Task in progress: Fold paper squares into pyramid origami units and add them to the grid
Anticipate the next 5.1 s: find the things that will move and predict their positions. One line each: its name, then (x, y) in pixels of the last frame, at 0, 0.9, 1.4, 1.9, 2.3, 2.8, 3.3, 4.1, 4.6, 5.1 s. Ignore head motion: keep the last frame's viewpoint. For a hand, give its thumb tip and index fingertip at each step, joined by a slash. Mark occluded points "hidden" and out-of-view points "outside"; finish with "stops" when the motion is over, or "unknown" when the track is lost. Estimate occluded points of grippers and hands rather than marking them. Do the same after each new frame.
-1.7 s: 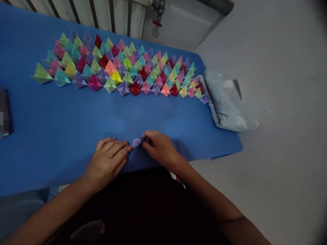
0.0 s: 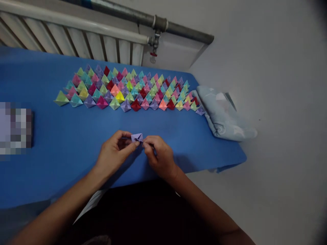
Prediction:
small purple origami unit: (137, 138) (138, 116) (137, 119) (135, 122) (135, 122) (132, 115) (134, 117) (134, 121) (134, 123) (135, 125)
left hand: (137, 142)/(132, 138) (137, 115)/(140, 114) (135, 115)/(137, 118) (133, 118)/(134, 119) (132, 117)/(133, 120) (130, 111)/(130, 110) (129, 109)/(130, 108) (131, 117)/(133, 120) stops
right hand: (146, 144)/(142, 145) (140, 114)/(139, 111) (141, 115)/(137, 117) (136, 119)/(134, 121) (136, 118)/(135, 121) (135, 115)/(138, 114) (143, 116)/(139, 117) (138, 119)/(136, 120) (138, 121)/(135, 124) (138, 121)/(134, 123)

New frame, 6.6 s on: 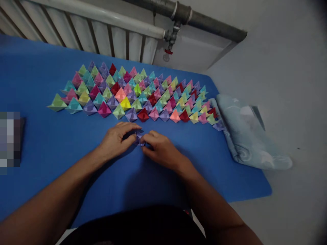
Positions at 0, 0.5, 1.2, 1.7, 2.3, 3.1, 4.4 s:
small purple origami unit: (139, 140) (141, 140) (141, 145) (142, 144) (141, 143) (140, 143) (141, 146)
left hand: (137, 134)/(142, 130) (136, 135)/(138, 135) (136, 139)/(139, 136) (139, 141)/(136, 143) (136, 139)/(136, 142) (137, 143)/(137, 140) (130, 147)/(131, 135)
right hand: (144, 147)/(141, 147) (147, 142)/(143, 139) (148, 141)/(143, 132) (145, 140)/(143, 135) (143, 138)/(140, 134) (143, 142)/(140, 135) (157, 142)/(142, 133)

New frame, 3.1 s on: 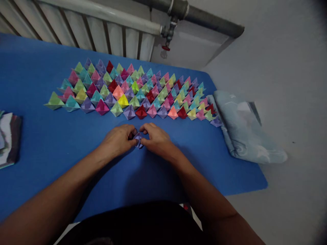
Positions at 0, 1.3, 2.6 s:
left hand: (136, 139)/(135, 137) (129, 143)/(129, 131) (135, 138)/(133, 139)
right hand: (141, 138)/(139, 131) (155, 137)/(140, 129) (140, 136)/(139, 139)

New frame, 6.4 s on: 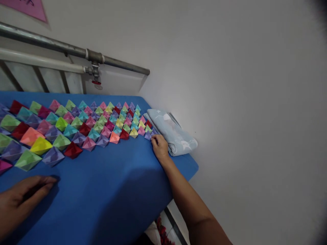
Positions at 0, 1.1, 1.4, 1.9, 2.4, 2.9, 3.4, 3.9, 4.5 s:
right hand: (153, 138)/(150, 138) (152, 138)/(149, 137) (152, 138)/(149, 137) (152, 138)/(149, 137) (153, 137)/(152, 135) (149, 139)/(150, 138) (146, 141)/(146, 141) (146, 142)/(145, 143) (145, 146)/(142, 147)

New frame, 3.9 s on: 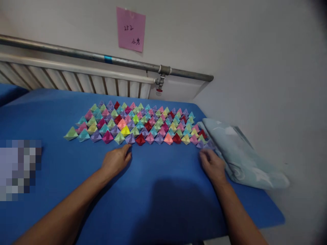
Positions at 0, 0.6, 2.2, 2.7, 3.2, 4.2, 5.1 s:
lavender paper square: (7, 167) hidden hidden outside (79, 191) (126, 205) (127, 204)
right hand: (200, 152)/(198, 153) (197, 156)/(193, 157) (184, 173)/(180, 174) unknown

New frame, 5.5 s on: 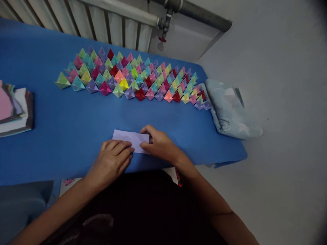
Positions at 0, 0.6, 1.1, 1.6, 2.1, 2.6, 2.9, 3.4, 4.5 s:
lavender paper square: (131, 142) (131, 143) (128, 142) (128, 140) (128, 140) (132, 141) (132, 141) (138, 149) (139, 147)
left hand: (131, 154)/(134, 149) (134, 155)/(139, 154) (133, 153)/(134, 150) (133, 148)/(130, 149) (129, 149)/(134, 148) (134, 153)/(135, 150) (127, 146)/(123, 147) (129, 146)/(127, 147) (135, 156)/(138, 155)
right hand: (144, 143)/(140, 136) (148, 148)/(146, 145) (149, 149)/(145, 148) (149, 146)/(150, 149) (152, 147)/(152, 150) (149, 149)/(150, 149) (144, 146)/(147, 128) (139, 141)/(137, 131) (156, 153)/(149, 149)

